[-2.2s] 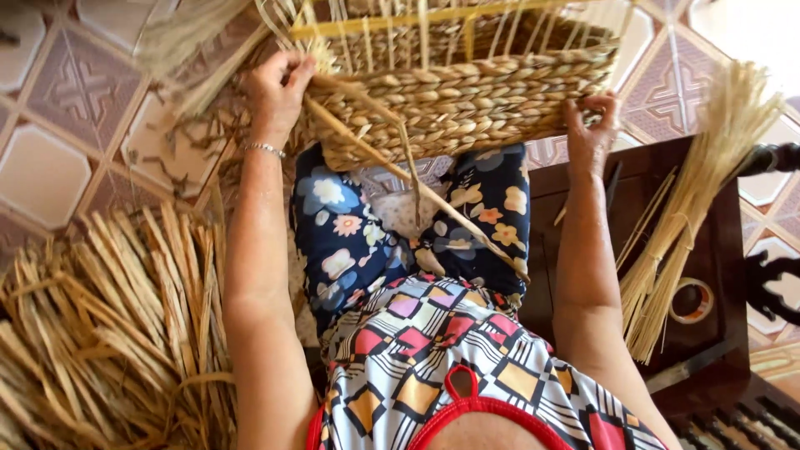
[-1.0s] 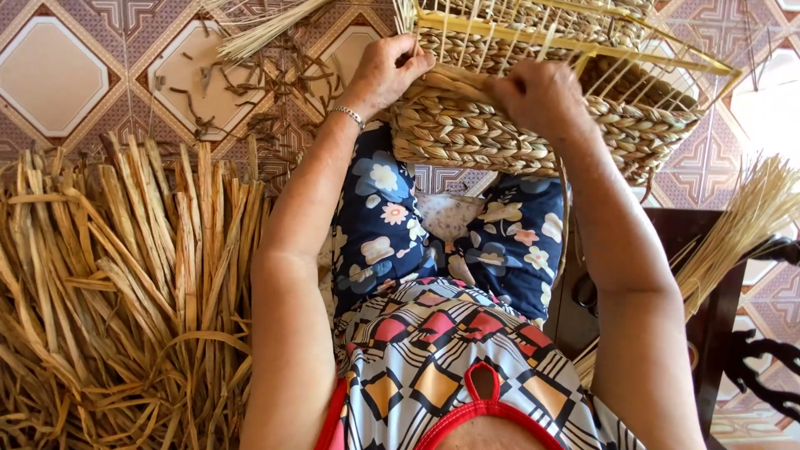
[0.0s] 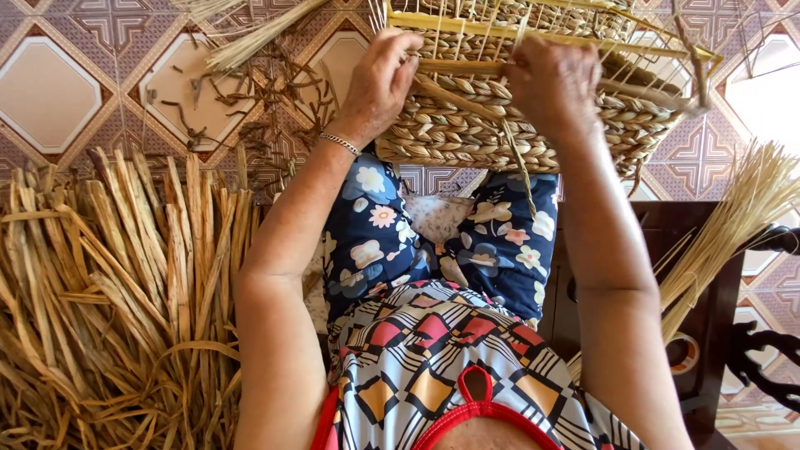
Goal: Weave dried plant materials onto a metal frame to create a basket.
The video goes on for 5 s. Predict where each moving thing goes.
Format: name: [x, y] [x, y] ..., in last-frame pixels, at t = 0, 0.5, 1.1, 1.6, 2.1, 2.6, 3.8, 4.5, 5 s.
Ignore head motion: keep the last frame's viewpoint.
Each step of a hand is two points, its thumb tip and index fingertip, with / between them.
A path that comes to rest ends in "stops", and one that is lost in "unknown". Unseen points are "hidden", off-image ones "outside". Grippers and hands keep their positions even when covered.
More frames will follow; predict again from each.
left hand: [414, 54]/[415, 46] [418, 27]/[409, 10] [414, 76]/[436, 53] [431, 73]/[434, 55] [432, 47]/[430, 49] [439, 52]/[445, 55] [451, 33]/[473, 2] [463, 101]/[454, 91] [452, 77]/[461, 62]
right hand: [519, 56]/[525, 75] [460, 79]/[472, 79] [467, 73]/[472, 78] [486, 61]/[488, 68] [460, 79]/[484, 86] [490, 98]/[491, 98] [501, 70]/[505, 75] [484, 70]/[501, 69] [494, 80]/[495, 94]

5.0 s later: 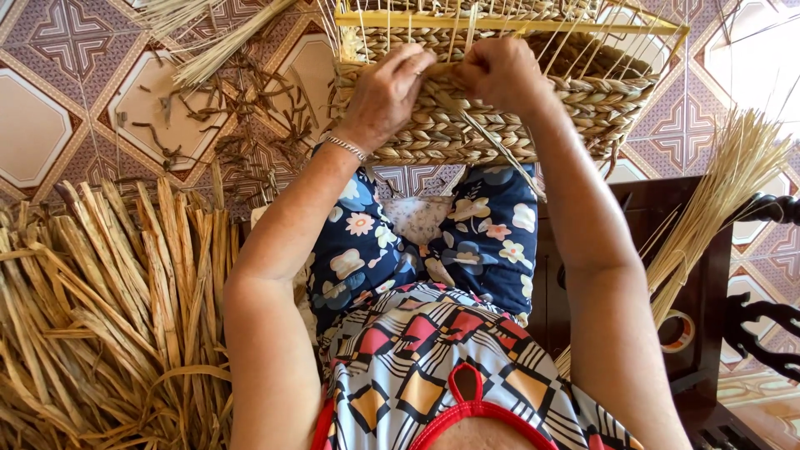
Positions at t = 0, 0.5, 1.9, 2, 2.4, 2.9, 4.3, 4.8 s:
woven basket on yellow metal frame: [500, 85] [493, 88] [431, 95] [427, 96] [472, 89] [492, 72] stops
long dried plant strand: hidden hidden [204, 207] [237, 193] [406, 196] [466, 161] [536, 88] [555, 68]
left hand: [424, 71]/[431, 55] [421, 49]/[421, 57] [202, 196]/[207, 210] [246, 183]/[253, 193] [395, 131]/[400, 123] [414, 42]/[411, 39] [431, 26]/[431, 34] [430, 83]/[432, 69]
right hand: [467, 70]/[470, 85] [447, 68]/[467, 77] [450, 105]/[442, 108] [401, 129]/[397, 125] [544, 74]/[532, 77] [534, 45]/[528, 61] [458, 108]/[476, 88] [467, 17]/[471, 21]

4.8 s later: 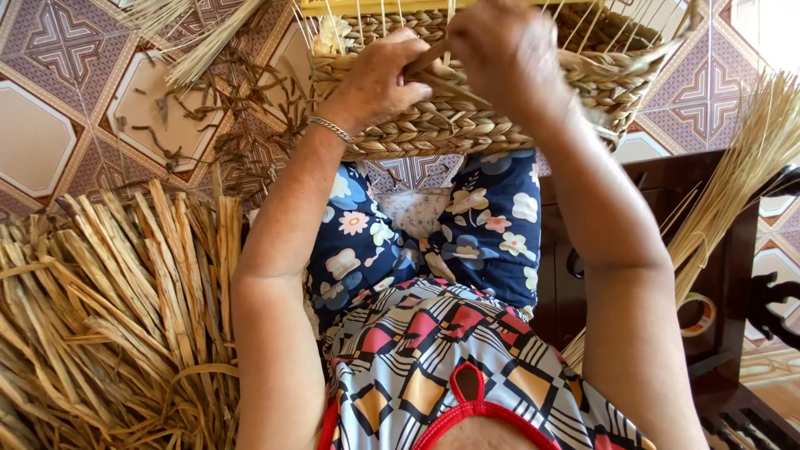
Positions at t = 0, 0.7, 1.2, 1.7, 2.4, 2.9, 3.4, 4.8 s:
woven basket on yellow metal frame: [490, 75] [484, 75] [481, 76] [489, 76] [486, 75] [473, 76] [481, 81] [482, 83]
long dried plant strand: [550, 69] [503, 92] [519, 102] [500, 97] [526, 95] [521, 83] [541, 90] [583, 108]
left hand: [426, 91]/[427, 78] [422, 45]/[419, 52] [435, 40]/[437, 49] [456, 95]/[442, 84] [446, 45]/[438, 45] [459, 34]/[459, 34] [463, 54]/[469, 56] [460, 41]/[484, 30]
right hand: [457, 28]/[462, 31] [453, 64]/[476, 68] [475, 101]/[489, 90] [463, 28]/[471, 30] [471, 75]/[499, 83] [578, 77]/[602, 64] [522, 83]/[539, 83] [505, 97]/[526, 78]

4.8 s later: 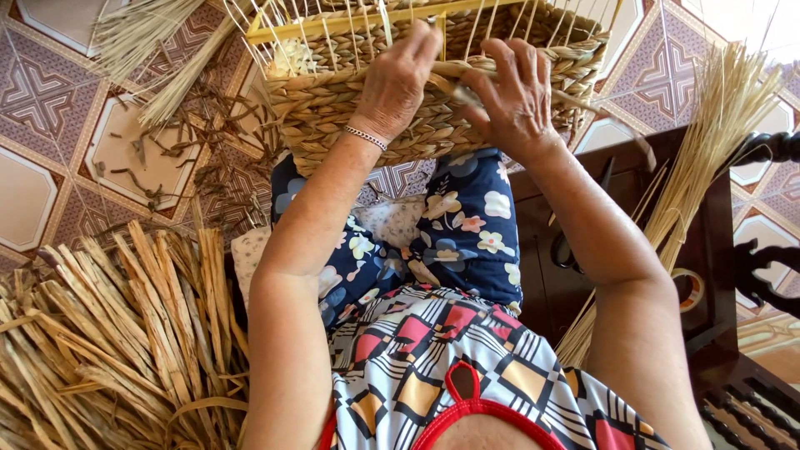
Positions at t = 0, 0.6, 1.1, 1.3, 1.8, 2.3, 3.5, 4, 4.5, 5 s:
woven basket on yellow metal frame: [435, 84] [431, 81] [425, 79] [422, 75] [425, 78] [427, 78] [431, 71] [429, 72] [424, 68] [418, 70]
long dried plant strand: [538, 94] [509, 46] outside [485, 13] [460, 68] [370, 34] [356, 88] [348, 91] [318, 65] [353, 49]
left hand: [410, 45]/[429, 32] [434, 62]/[429, 63] [415, 46]/[410, 45] [412, 64]/[412, 35] [422, 92]/[415, 89] [350, 19]/[371, 22] [428, 53]/[423, 59] [415, 30]/[416, 40] [408, 31]/[409, 37] [392, 30]/[398, 34]
right hand: [456, 95]/[472, 74] [576, 29]/outside [438, 37]/[438, 39] [439, 37]/[439, 36] [438, 47]/[425, 38] [443, 45]/[443, 41] [461, 31]/[457, 48] [475, 45]/[464, 56] [478, 65]/[477, 75] [522, 63]/[500, 88]

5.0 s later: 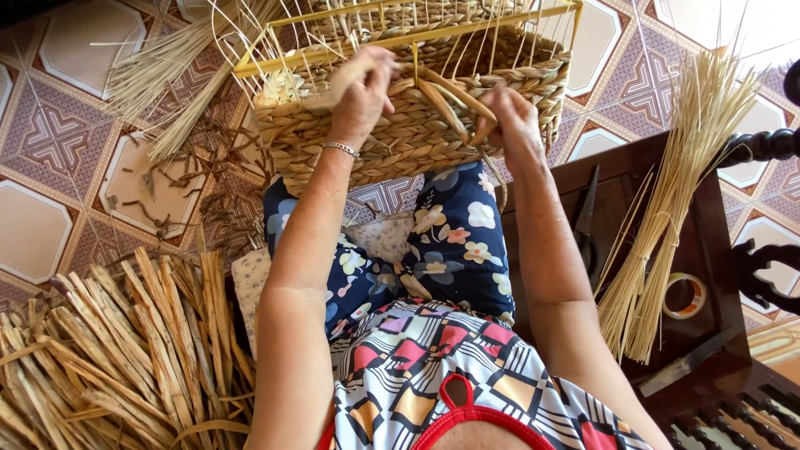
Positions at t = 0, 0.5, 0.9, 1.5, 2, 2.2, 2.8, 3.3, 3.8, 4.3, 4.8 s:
woven basket on yellow metal frame: [410, 93] [413, 90] [410, 93] [399, 88] [401, 87] [384, 89] [352, 100] [358, 96] [353, 104] stops
long dried plant strand: [348, 75] [362, 75] [386, 69] hidden hidden hidden hidden hidden hidden hidden hidden
left hand: [384, 56]/[390, 59] [396, 56]/[399, 61] [414, 67]/[405, 60] [395, 62]/[391, 64] [264, 103]/[230, 90] [238, 109]/[215, 95] [266, 100]/[255, 94] [382, 66]/[381, 74] [374, 94]/[377, 99] [393, 115]/[376, 100] [366, 92]/[367, 97]
right hand: [510, 81]/[490, 106] [536, 101]/[530, 103] [563, 98]/[546, 114] [616, 114]/[602, 114] [591, 69]/[569, 73] [589, 67]/[566, 78] [515, 114]/[523, 137] [409, 120]/[417, 116] [412, 107]/[411, 95] [404, 46]/[415, 60] [397, 71]/[426, 65]

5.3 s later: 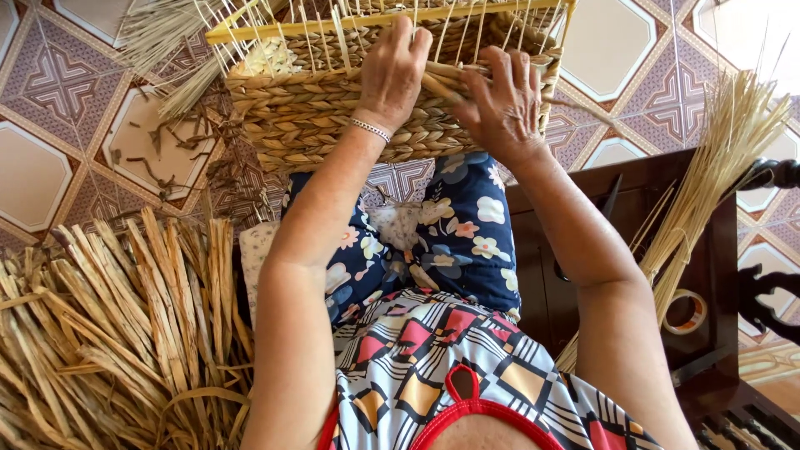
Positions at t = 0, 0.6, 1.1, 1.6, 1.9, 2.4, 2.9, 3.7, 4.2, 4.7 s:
handful of dried plant strands: hidden hidden hidden hidden hidden hidden hidden [190, 299] [190, 299] [203, 287]
left hand: [416, 30]/[419, 26] [454, 103]/[442, 77] [436, 72]/[428, 71] [448, 40]/[450, 8] [449, 44]/[451, 49] [470, 95]/[462, 81] [455, 78]/[451, 58] [348, 115]/[338, 101] [229, 311]/[143, 304] [226, 304]/[196, 299]
right hand: [442, 104]/[469, 76] [488, 39]/[494, 62] [454, 64]/[489, 55] [580, 84]/[610, 92] [515, 103]/[532, 91] [510, 25]/[521, 45] [473, 65]/[497, 57] [551, 77]/[563, 80] [557, 87]/[567, 89] [557, 81]/[568, 83]

